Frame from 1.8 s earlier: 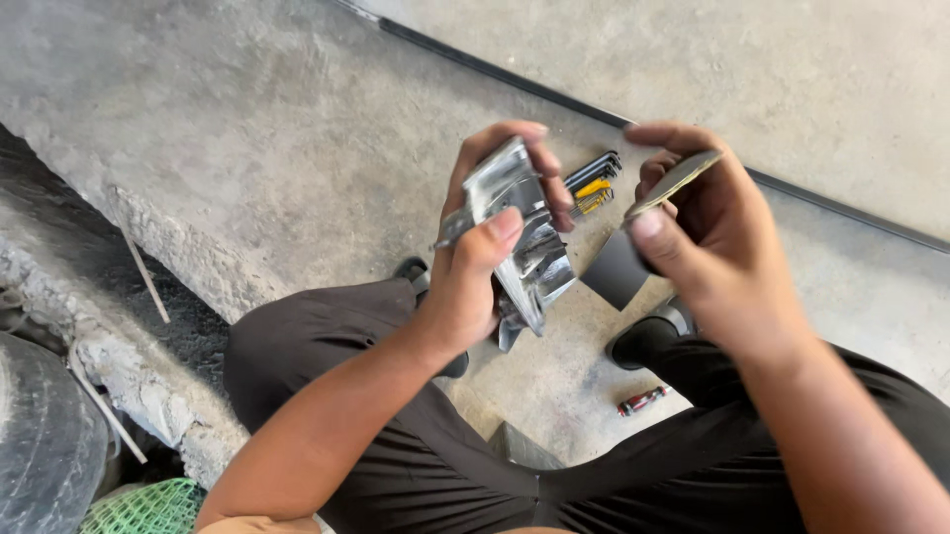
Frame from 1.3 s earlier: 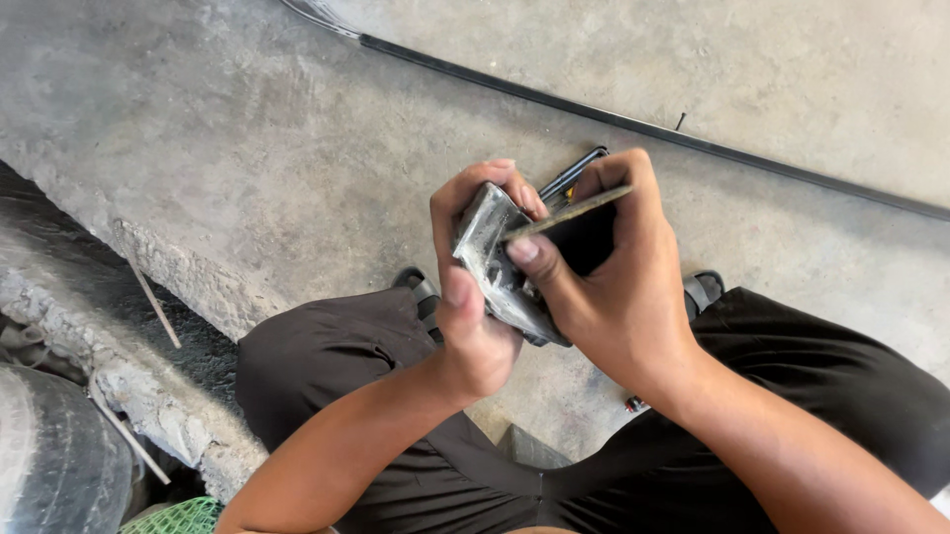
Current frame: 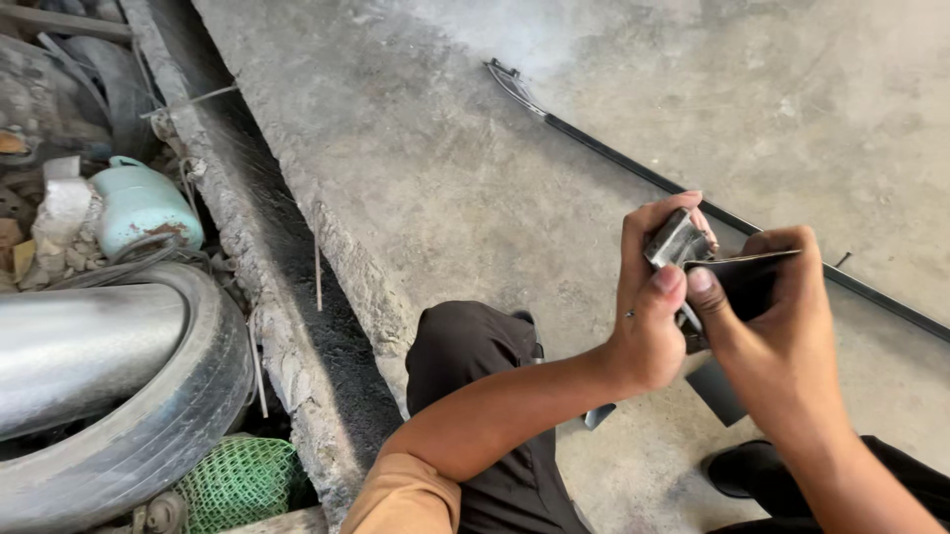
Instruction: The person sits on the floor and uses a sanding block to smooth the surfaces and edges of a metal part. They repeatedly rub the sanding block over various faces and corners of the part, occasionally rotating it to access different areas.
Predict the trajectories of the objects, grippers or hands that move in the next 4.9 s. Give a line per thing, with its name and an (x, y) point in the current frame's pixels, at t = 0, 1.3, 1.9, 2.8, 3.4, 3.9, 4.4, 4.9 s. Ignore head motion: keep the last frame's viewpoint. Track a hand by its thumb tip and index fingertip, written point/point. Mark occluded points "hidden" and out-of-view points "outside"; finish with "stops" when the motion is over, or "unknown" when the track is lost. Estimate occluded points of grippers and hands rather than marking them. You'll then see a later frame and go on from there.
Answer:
silver metal bracket: (674, 252) (688, 262) (677, 301) (692, 271) (704, 265) (737, 276) (719, 266) (741, 248)
folded black sandpaper: (742, 280) (768, 261) (751, 279) (776, 258) (790, 227) (925, 229) outside outside
left hand: (680, 271)/(697, 216) (685, 259)/(702, 218) (666, 278)/(687, 232) (676, 264)/(692, 209) (689, 234)/(710, 179) (682, 204)/(738, 173) (667, 190)/(726, 159) (761, 193)/(833, 168)
right hand: (698, 266)/(753, 249) (703, 255)/(772, 244) (700, 261)/(774, 252) (716, 246)/(812, 233) (725, 206)/(824, 203) (935, 162)/(923, 160) outside outside

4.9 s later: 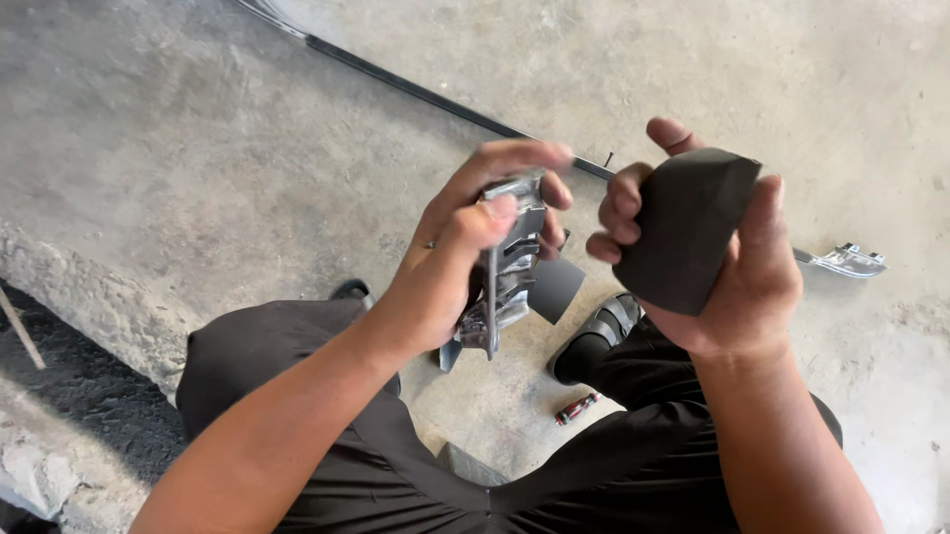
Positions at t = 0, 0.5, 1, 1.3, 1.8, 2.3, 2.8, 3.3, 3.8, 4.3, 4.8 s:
silver metal bracket: (506, 264) (514, 216) (541, 281) (503, 217) (500, 231) (507, 231) (518, 229) (518, 219) (526, 216) (509, 209) (524, 232)
folded black sandpaper: (684, 228) (594, 204) (600, 235) (593, 239) (545, 234) (526, 209) (526, 198) (528, 186) (534, 170) (524, 222) (526, 228)
left hand: (510, 218)/(553, 189) (567, 224)/(584, 175) (554, 198)/(593, 185) (464, 185)/(486, 121) (474, 203)/(494, 151) (483, 203)/(499, 151) (490, 202)/(499, 145) (490, 186)/(498, 137) (497, 192)/(504, 136) (487, 198)/(503, 140) (491, 213)/(521, 159)
right hand: (768, 179)/(653, 130) (579, 239)/(594, 181) (591, 249)/(619, 214) (581, 234)/(594, 205) (542, 235)/(541, 203) (536, 223)/(532, 187) (540, 219)/(534, 182) (543, 214)/(538, 174) (549, 201)/(547, 164) (541, 249)/(537, 206) (544, 254)/(547, 215)

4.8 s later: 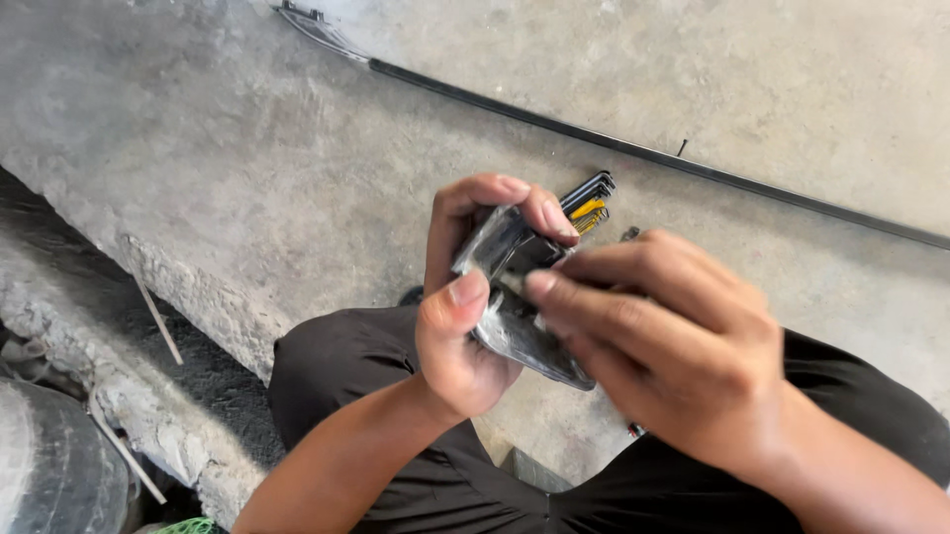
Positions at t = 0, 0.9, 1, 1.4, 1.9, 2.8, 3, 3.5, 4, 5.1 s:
silver metal bracket: (514, 300) (487, 259) (482, 259) (471, 193) outside (643, 506) (615, 472) (574, 444) (568, 437) (568, 421)
folded black sandpaper: (522, 289) (486, 324) (487, 334) (697, 294) outside outside (680, 489) (636, 467) (633, 476) (625, 444)
left hand: (468, 287)/(514, 212) (381, 243)/(465, 187) (379, 229)/(474, 175) (358, 130)/(468, 101) outside (638, 505)/(649, 402) (617, 499)/(606, 399) (576, 471)/(566, 389) (576, 468)/(570, 384) (573, 448)/(573, 368)
right hand: (550, 314)/(541, 278) (512, 350)/(498, 312) (522, 356)/(514, 313) (692, 313)/(720, 176) outside/(741, 480) outside/(779, 533) (644, 479)/(677, 470) (603, 454)/(631, 452) (603, 449)/(639, 454) (581, 444)/(628, 430)

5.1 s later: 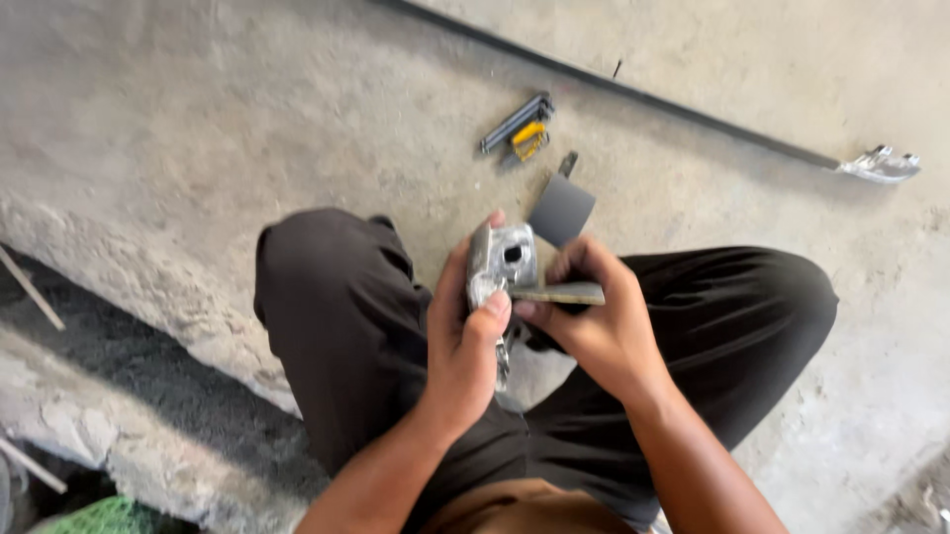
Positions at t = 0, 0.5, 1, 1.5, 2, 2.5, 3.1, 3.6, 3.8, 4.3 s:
silver metal bracket: (503, 277) (497, 286) (498, 282) (505, 284) (494, 275) (494, 276) (457, 292) (455, 291) (458, 287) (448, 287)
folded black sandpaper: (561, 297) (565, 307) (566, 299) (581, 282) (563, 283) (558, 300) (605, 316) (536, 302) (539, 307) (535, 312)
left hand: (509, 300)/(506, 224) (496, 311)/(491, 231) (494, 302)/(487, 232) (499, 305)/(492, 234) (490, 303)/(483, 228) (482, 303)/(479, 223) (436, 289)/(435, 208) (443, 297)/(428, 217) (444, 300)/(427, 224) (431, 302)/(420, 221)
right hand: (517, 305)/(563, 283) (526, 306)/(575, 301) (520, 303)/(550, 289) (526, 284)/(556, 272) (511, 287)/(558, 291) (510, 310)/(565, 306) (555, 304)/(601, 309) (507, 298)/(539, 290) (494, 296)/(525, 289) (495, 299)/(534, 271)

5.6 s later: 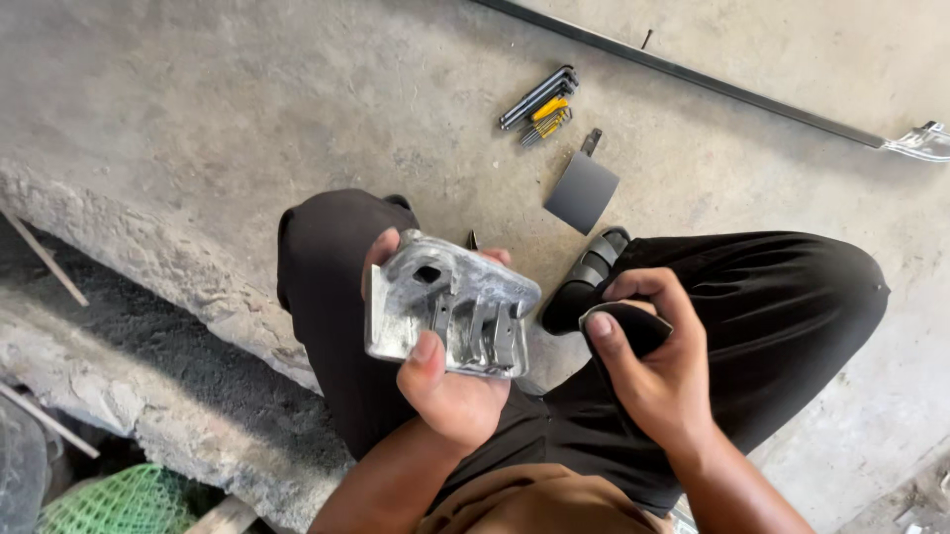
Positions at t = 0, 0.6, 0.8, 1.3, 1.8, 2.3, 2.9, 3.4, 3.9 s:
silver metal bracket: (450, 307) (469, 281) (477, 340) (519, 473) outside (482, 462) (433, 330) (457, 303) (446, 328)
folded black sandpaper: (631, 329) (670, 364) (693, 399) (754, 468) (693, 441) (605, 413) (495, 300) (486, 303) (489, 326)
left hand: (422, 332)/(394, 230) (390, 313)/(438, 185) (315, 419)/(440, 232) outside/(527, 381) outside outside/(459, 526) (453, 373)/(427, 312) (460, 328)/(437, 265) (459, 335)/(425, 283)
right hand: (591, 312)/(615, 286) (683, 329)/(663, 307) (724, 360)/(701, 308) (782, 449)/(765, 345) (660, 503)/(692, 391) (615, 420)/(590, 380) (499, 312)/(490, 281) (497, 331)/(482, 299) (500, 342)/(484, 315)

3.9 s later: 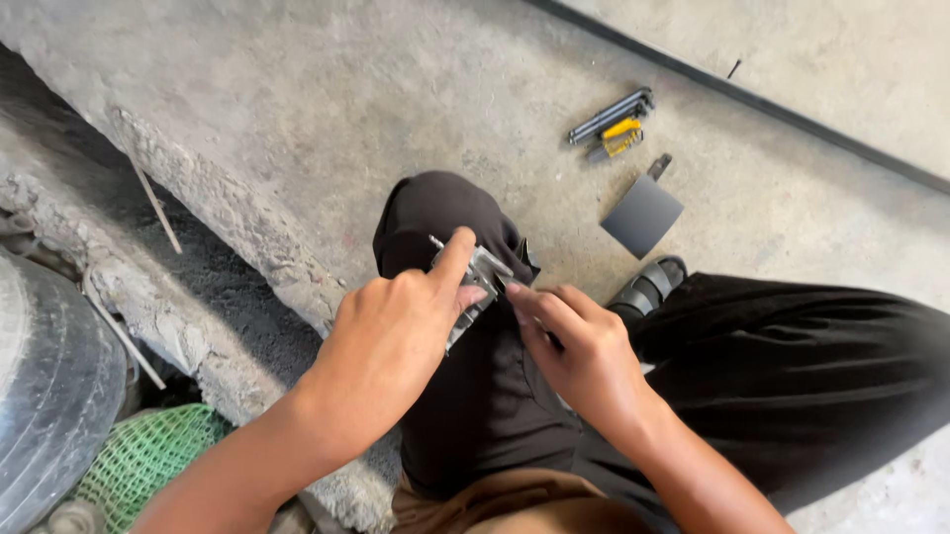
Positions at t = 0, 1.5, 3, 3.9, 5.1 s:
silver metal bracket: (472, 286) (451, 315) (447, 324) (440, 331) (524, 483)
folded black sandpaper: (512, 294) (524, 333) (479, 333) (509, 354) (639, 443)
left hand: (482, 293)/(460, 244) (451, 333)/(430, 262) (456, 339)/(423, 272) (448, 356)/(413, 282) (513, 465)/(529, 363)
right hand: (520, 311)/(508, 282) (502, 335)/(493, 319) (501, 340)/(479, 313) (492, 350)/(484, 331) (622, 464)/(643, 430)

